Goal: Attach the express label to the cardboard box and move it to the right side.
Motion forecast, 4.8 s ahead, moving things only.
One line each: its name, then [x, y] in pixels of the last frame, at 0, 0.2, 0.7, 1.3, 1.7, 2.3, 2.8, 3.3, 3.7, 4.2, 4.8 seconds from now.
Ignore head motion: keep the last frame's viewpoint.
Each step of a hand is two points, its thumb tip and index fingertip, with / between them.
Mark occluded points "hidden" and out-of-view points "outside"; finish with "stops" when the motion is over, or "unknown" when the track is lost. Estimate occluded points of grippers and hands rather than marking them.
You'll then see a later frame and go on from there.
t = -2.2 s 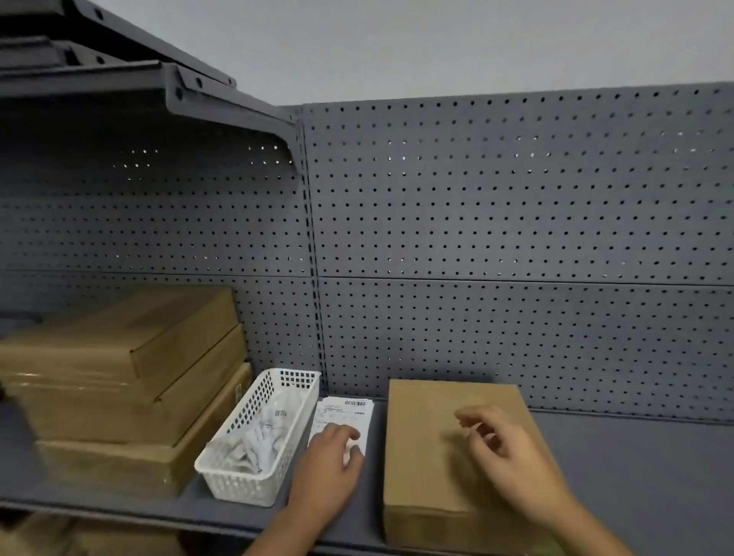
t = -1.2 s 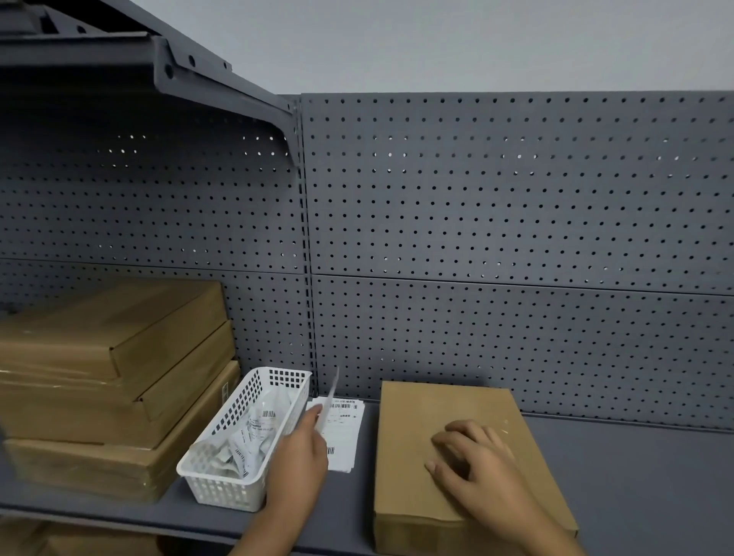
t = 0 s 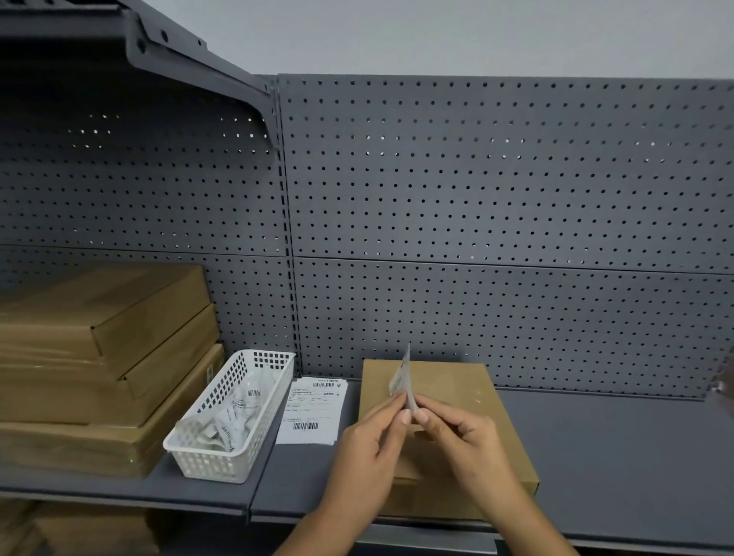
white express label: [405, 387] [404, 388] [421, 398] [424, 409] [433, 407] [440, 405] [445, 400] [442, 415] [445, 417] [451, 410] [445, 400]
label backing paper: hidden hidden hidden hidden hidden hidden hidden hidden hidden [415, 418] [435, 397]
left hand: [406, 412]/[409, 389] [407, 416]/[415, 393] [417, 421]/[424, 399] [418, 423]/[429, 402] [419, 425]/[433, 404] [428, 428]/[445, 407] [425, 420]/[446, 409] [416, 421]/[440, 421] [418, 418]/[442, 423] [382, 402]/[386, 392] [428, 400]/[437, 386]
right hand: [421, 415]/[410, 394] [422, 418]/[412, 399] [433, 420]/[423, 408] [426, 425]/[423, 400] [428, 420]/[425, 399] [436, 422]/[431, 401] [427, 417]/[427, 405] [424, 423]/[429, 429] [422, 423]/[432, 418] [485, 415]/[478, 414] [460, 404]/[452, 394]

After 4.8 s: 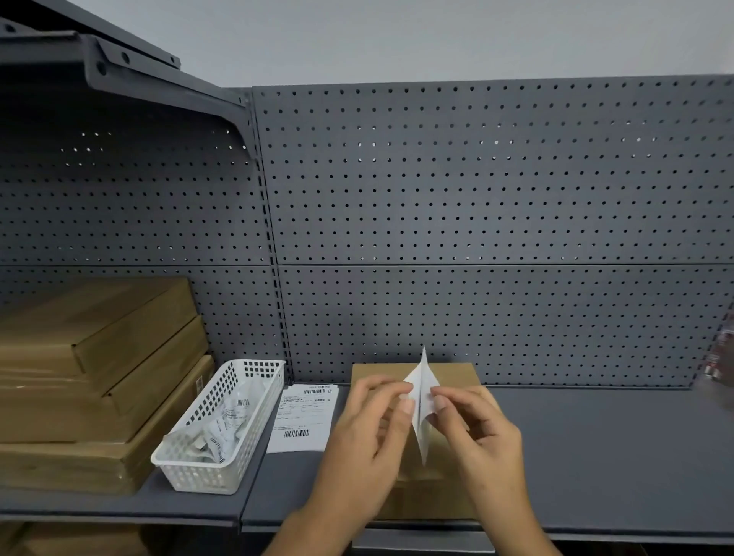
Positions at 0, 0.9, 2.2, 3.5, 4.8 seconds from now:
white express label: [424, 401] [417, 415] [465, 319] [440, 367] [428, 403]
label backing paper: [415, 399] [404, 420] [264, 379] [241, 409] [238, 407]
left hand: [407, 402]/[417, 388] [389, 427]/[415, 390] [225, 397]/[238, 383] [227, 400]/[229, 409] [402, 384]/[391, 366]
right hand: [440, 404]/[431, 395] [417, 406]/[413, 396] [502, 315]/[506, 319] [467, 361]/[457, 363] [460, 393]/[464, 373]

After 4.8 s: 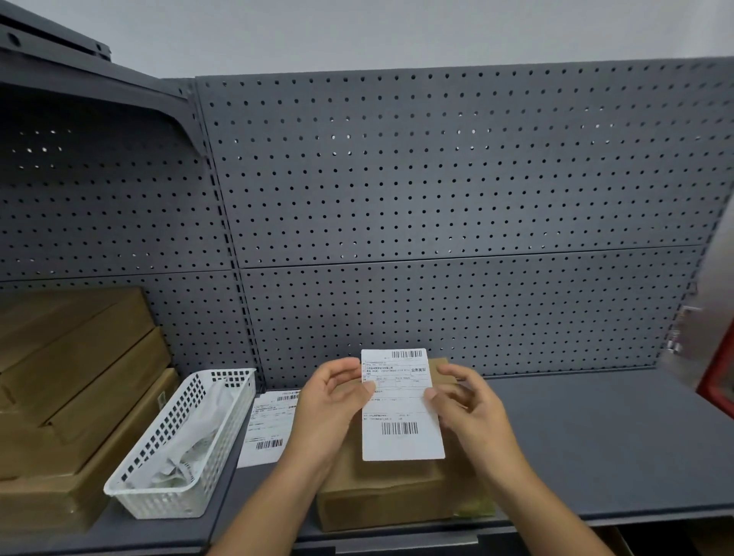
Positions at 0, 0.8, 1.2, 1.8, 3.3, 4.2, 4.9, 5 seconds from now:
left hand: [372, 387]/[361, 369] [380, 411]/[375, 380] [380, 420]/[376, 389] [390, 428]/[380, 392] [365, 389]/[362, 379] [379, 361]/[348, 359] [354, 369]/[350, 369] [359, 373]/[359, 376]
right hand: [432, 393]/[436, 371] [405, 408]/[406, 375] [405, 415]/[405, 378] [396, 426]/[398, 386] [406, 388]/[405, 356] [400, 359]/[413, 371] [418, 361]/[418, 370] [419, 365]/[411, 369]

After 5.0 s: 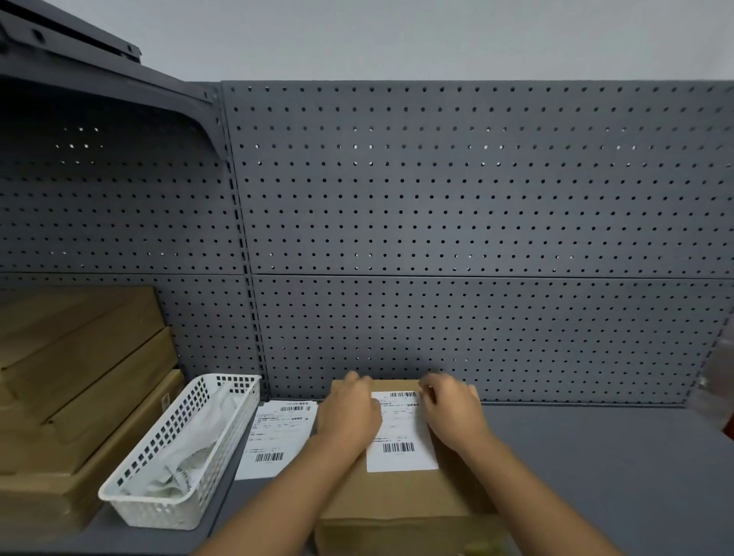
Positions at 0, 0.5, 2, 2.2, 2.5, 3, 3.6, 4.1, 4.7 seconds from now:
brown cardboard box: [408, 468] [408, 468] [408, 468] [408, 468] [407, 466] [414, 469] [532, 458] [671, 469] [694, 464]
white express label: [399, 431] [399, 431] [399, 431] [399, 431] [399, 432] [407, 432] [526, 417] [657, 428] [684, 427]
left hand: [366, 391]/[366, 394] [364, 426]/[382, 422] [380, 459]/[388, 416] [346, 462]/[325, 426] [349, 463]/[322, 437] [347, 469]/[349, 443] [463, 448]/[463, 421] [601, 463]/[582, 434] [635, 457]/[599, 433]
right hand: [430, 387]/[421, 390] [412, 418]/[410, 429] [457, 469]/[422, 462] [466, 456]/[463, 428] [461, 468]/[477, 440] [480, 465]/[477, 444] [617, 457]/[615, 438] outside outside

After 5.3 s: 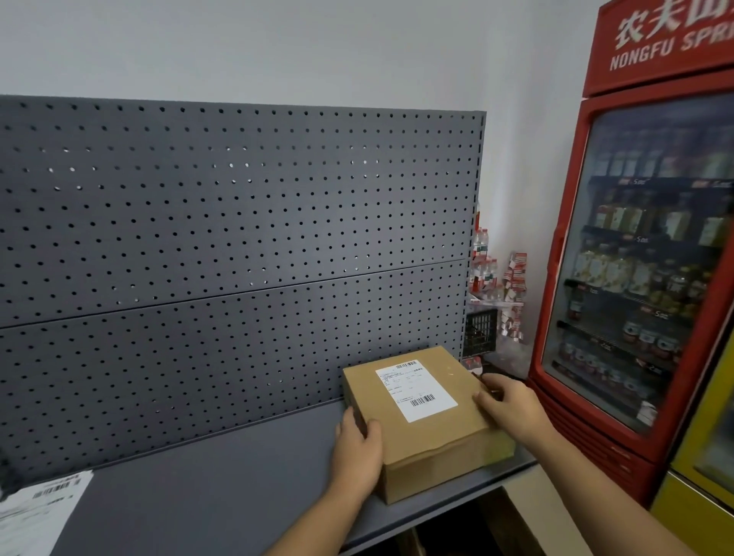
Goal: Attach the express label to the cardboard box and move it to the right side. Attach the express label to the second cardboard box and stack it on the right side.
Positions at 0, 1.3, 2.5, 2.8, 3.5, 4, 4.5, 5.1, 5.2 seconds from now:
brown cardboard box: outside outside outside outside outside outside [1, 450] [175, 478] [179, 478]
white express label: [415, 390] [385, 392] stops
left hand: [376, 419]/[368, 409] outside outside outside outside outside outside [145, 508]/[114, 516] [148, 508]/[119, 512]
right hand: [476, 393]/[479, 383] [77, 468]/[95, 420] outside outside outside outside [157, 417]/[167, 377] [274, 457]/[268, 432] [276, 461]/[268, 441]

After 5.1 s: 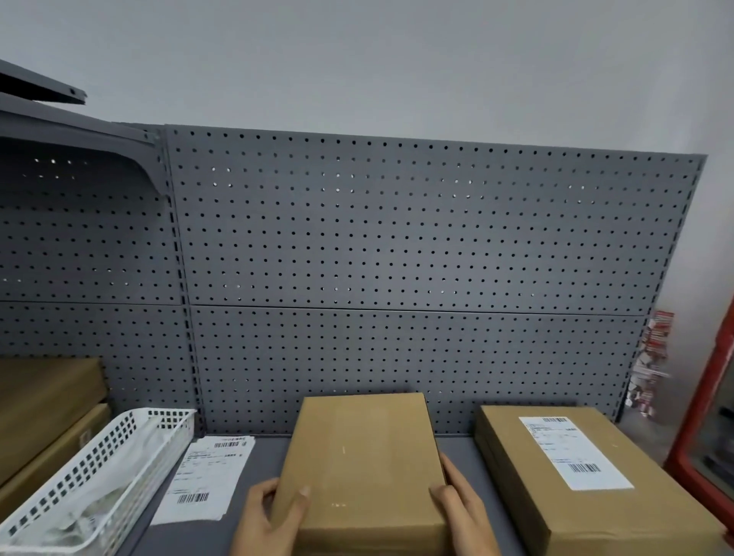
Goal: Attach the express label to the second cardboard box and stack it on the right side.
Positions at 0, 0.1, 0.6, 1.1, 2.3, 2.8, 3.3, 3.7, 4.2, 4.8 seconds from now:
white express label: [204, 478] [204, 478] [204, 478] [209, 475] [333, 429] [350, 438] [349, 442] [349, 449] stops
left hand: [320, 492]/[292, 489] [321, 493]/[294, 486] [282, 478]/[284, 479] [219, 497]/[211, 460] [305, 449]/[328, 401] [340, 477]/[348, 435] [333, 464]/[345, 438] [334, 472]/[343, 442] [333, 477]/[344, 450] [336, 480]/[351, 458]
right hand: [433, 483]/[425, 455] [434, 487]/[424, 463] [432, 499]/[435, 471] [374, 466]/[374, 453] [346, 443]/[333, 435] [360, 464]/[344, 445] [343, 480]/[341, 447] [347, 485]/[341, 455] [341, 489]/[343, 462] [347, 489]/[349, 462]

